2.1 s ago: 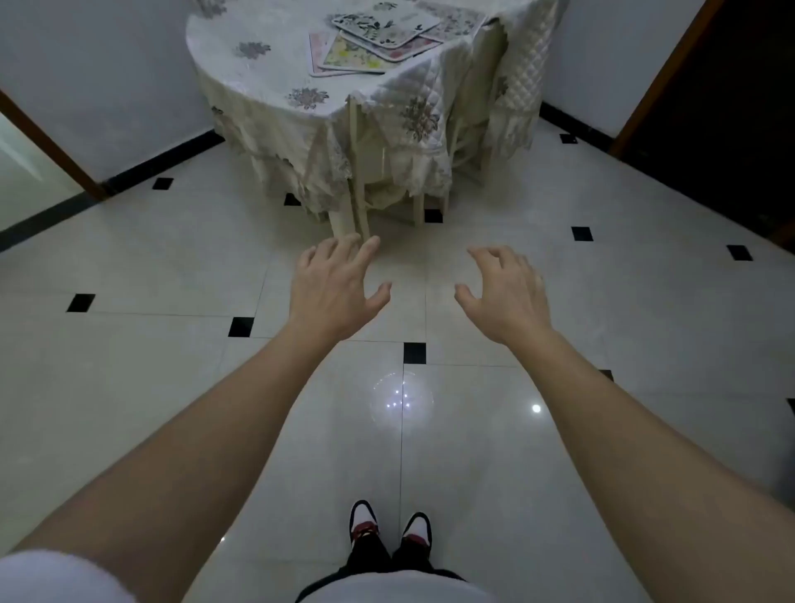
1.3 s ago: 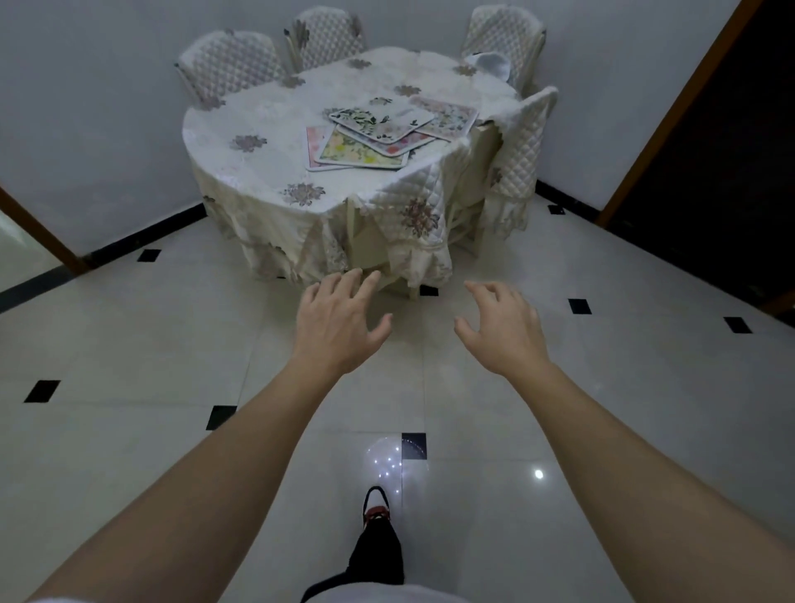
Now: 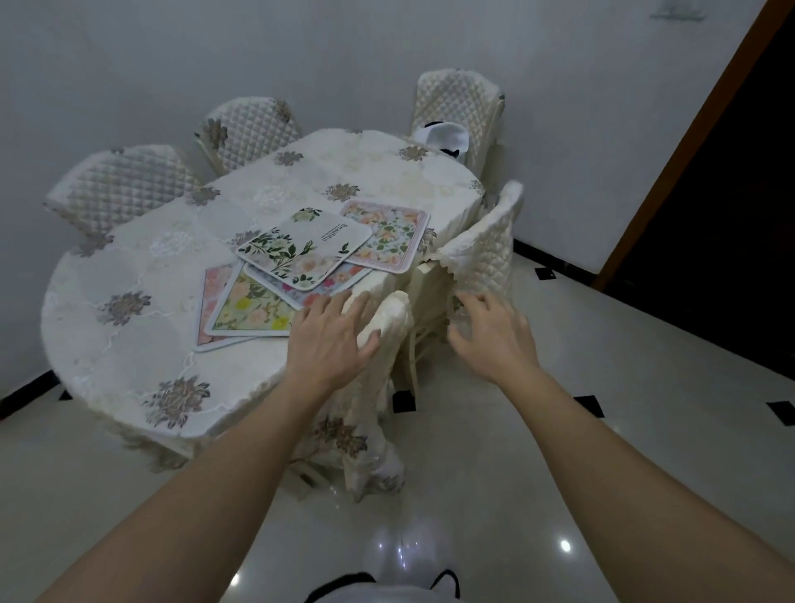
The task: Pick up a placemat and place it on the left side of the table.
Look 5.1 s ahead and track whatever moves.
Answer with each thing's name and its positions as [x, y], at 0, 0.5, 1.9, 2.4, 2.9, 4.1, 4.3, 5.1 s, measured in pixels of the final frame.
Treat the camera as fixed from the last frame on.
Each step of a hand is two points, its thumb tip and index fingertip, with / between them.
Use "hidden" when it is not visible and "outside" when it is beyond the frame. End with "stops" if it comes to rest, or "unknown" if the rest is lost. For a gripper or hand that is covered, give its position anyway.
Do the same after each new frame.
white floral placemat printed 'Beautiful': [304, 246] [304, 246] [307, 243] [309, 242] [294, 203] [131, 349] [63, 424] outside
left hand: [376, 330]/[361, 297] [356, 262]/[342, 244] [269, 255]/[258, 270] [266, 253]/[272, 261] [236, 208]/[245, 219] [28, 423]/[66, 431] outside outside
right hand: [453, 325]/[461, 294] [413, 256]/[416, 237] [334, 214]/[336, 208] [330, 213]/[335, 220] [321, 169]/[317, 172] [136, 274]/[149, 284] [71, 333]/[96, 339] outside

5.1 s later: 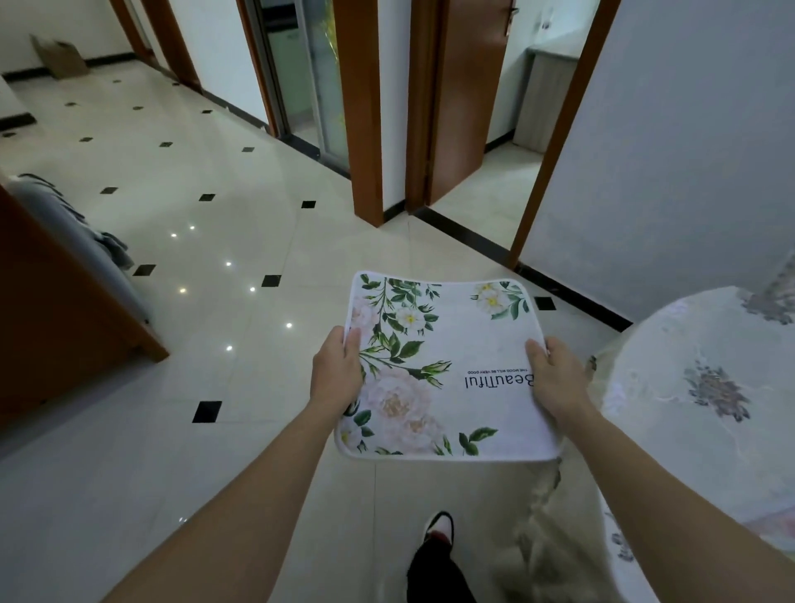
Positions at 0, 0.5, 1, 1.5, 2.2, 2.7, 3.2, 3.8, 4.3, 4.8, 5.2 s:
white floral placemat printed 'Beautiful': [445, 366] [484, 247] [542, 204] [576, 150] [653, 147] [767, 159] outside outside outside outside outside
left hand: [353, 330]/[353, 355] [423, 205]/[420, 225] [494, 163]/[488, 180] [541, 113]/[534, 125] [630, 107]/[624, 119] [750, 116]/[740, 130] outside outside outside outside outside
right hand: [532, 341]/[529, 360] [557, 235]/[549, 246] [608, 196]/[600, 209] [631, 147]/[625, 158] [708, 150]/[698, 160] outside outside outside outside outside outside

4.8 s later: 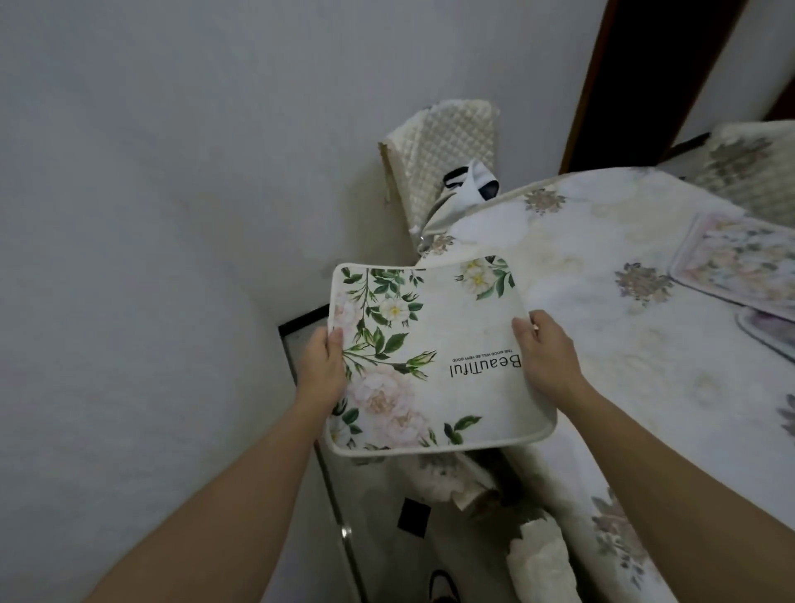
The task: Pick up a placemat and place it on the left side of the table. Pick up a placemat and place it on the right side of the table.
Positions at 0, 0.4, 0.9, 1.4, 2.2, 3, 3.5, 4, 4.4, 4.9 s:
white floral placemat printed 'Beautiful': [431, 352] [508, 312] [537, 305] [525, 324] stops
left hand: [338, 330]/[345, 347] [438, 264]/[432, 283] [498, 250]/[481, 259] [495, 278]/[488, 283] [492, 281]/[488, 284] [519, 314]/[537, 295] [530, 303]/[550, 292] [595, 311]/[618, 287] [677, 402]/[712, 379] outside
right hand: [519, 320]/[521, 339] [604, 311]/[600, 332] [617, 342]/[607, 363] [583, 367]/[572, 377] [577, 373]/[568, 381] [540, 348]/[581, 344] [567, 336]/[598, 340] [636, 351]/[678, 337] [714, 459]/[776, 460] outside

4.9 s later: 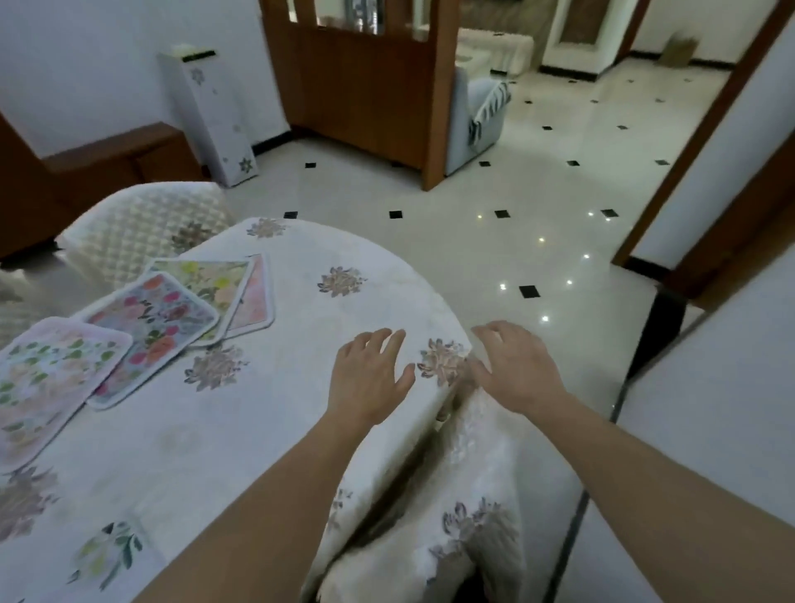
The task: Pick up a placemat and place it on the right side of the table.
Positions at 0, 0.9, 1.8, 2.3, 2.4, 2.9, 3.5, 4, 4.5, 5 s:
left hand: [409, 366]/[397, 337] [624, 275]/[618, 256] [568, 169]/[557, 160] [504, 135]/[492, 128] [489, 128]/[476, 121] [421, 129]/[406, 128] [321, 131]/[306, 132] [259, 127]/[244, 128] [185, 113]/[168, 116] [122, 139]/[105, 145]
right hand: [480, 369]/[484, 341] [669, 305]/[673, 295] [595, 177]/[595, 167] [522, 142]/[518, 133] [507, 133]/[502, 126] [433, 134]/[423, 129] [332, 132]/[321, 127] [272, 128]/[262, 124] [191, 107]/[179, 105] [127, 132]/[113, 133]

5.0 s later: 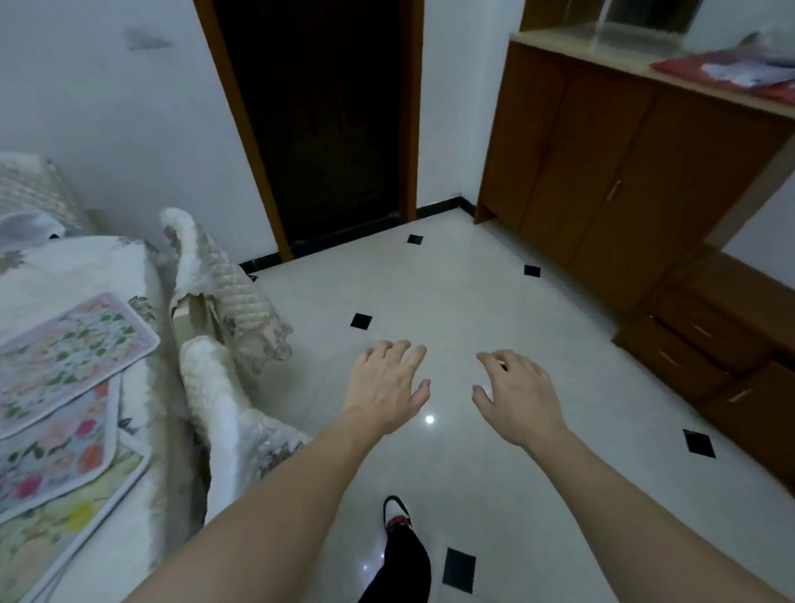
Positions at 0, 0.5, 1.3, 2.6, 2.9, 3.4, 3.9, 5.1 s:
pink-bordered placemat with peach flowers and green leaves: [62, 357] [62, 357] [62, 357] [62, 357] [69, 349] [77, 359] [43, 332] [62, 299]
left hand: [425, 384]/[414, 357] [366, 259]/[356, 247] [244, 196]/[227, 195] [57, 350]/[47, 381] [48, 366]/[57, 391] [50, 386]/[63, 390] outside [13, 328]/[36, 324]
right hand: [478, 390]/[483, 361] [405, 261]/[407, 245] [269, 186]/[262, 180] [69, 284]/[53, 285] [50, 303]/[36, 304] [44, 322]/[38, 322] [11, 291]/[30, 292] [43, 261]/[60, 262]

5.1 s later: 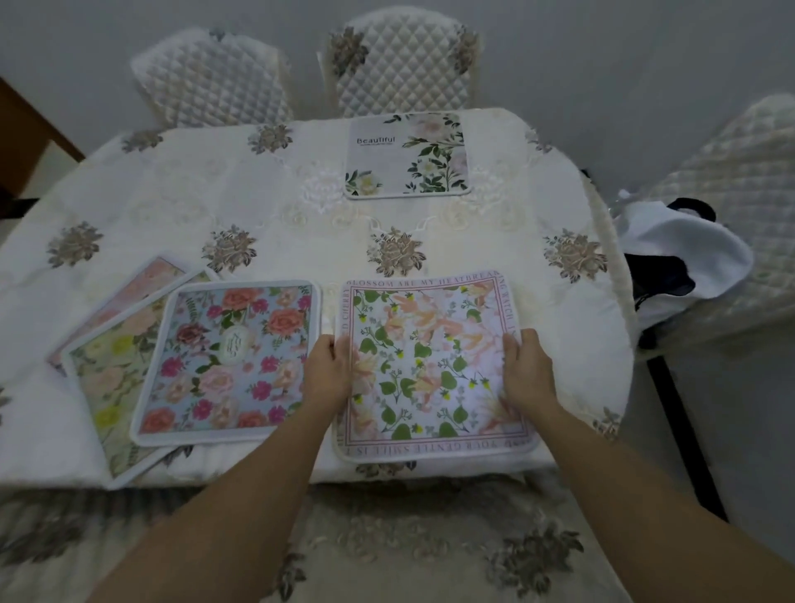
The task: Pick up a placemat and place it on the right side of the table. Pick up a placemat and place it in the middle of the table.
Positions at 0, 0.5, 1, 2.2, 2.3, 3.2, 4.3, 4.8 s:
pink-bordered placemat with peach flowers and green leaves: [430, 366] [424, 371] [423, 374] [416, 374] stops
left hand: [342, 337]/[344, 360] [339, 355]/[344, 368] [340, 357]/[341, 363] [370, 365]/[363, 344] [398, 370]/[390, 337] [281, 374]/[258, 339] [149, 367]/[132, 343] [166, 364]/[150, 358]
right hand: [510, 337]/[512, 355] [497, 348]/[499, 362] [492, 355]/[497, 360] [454, 361]/[462, 341] [422, 366]/[432, 338] [411, 335]/[424, 298] [269, 363]/[290, 340] [291, 359]/[309, 358]

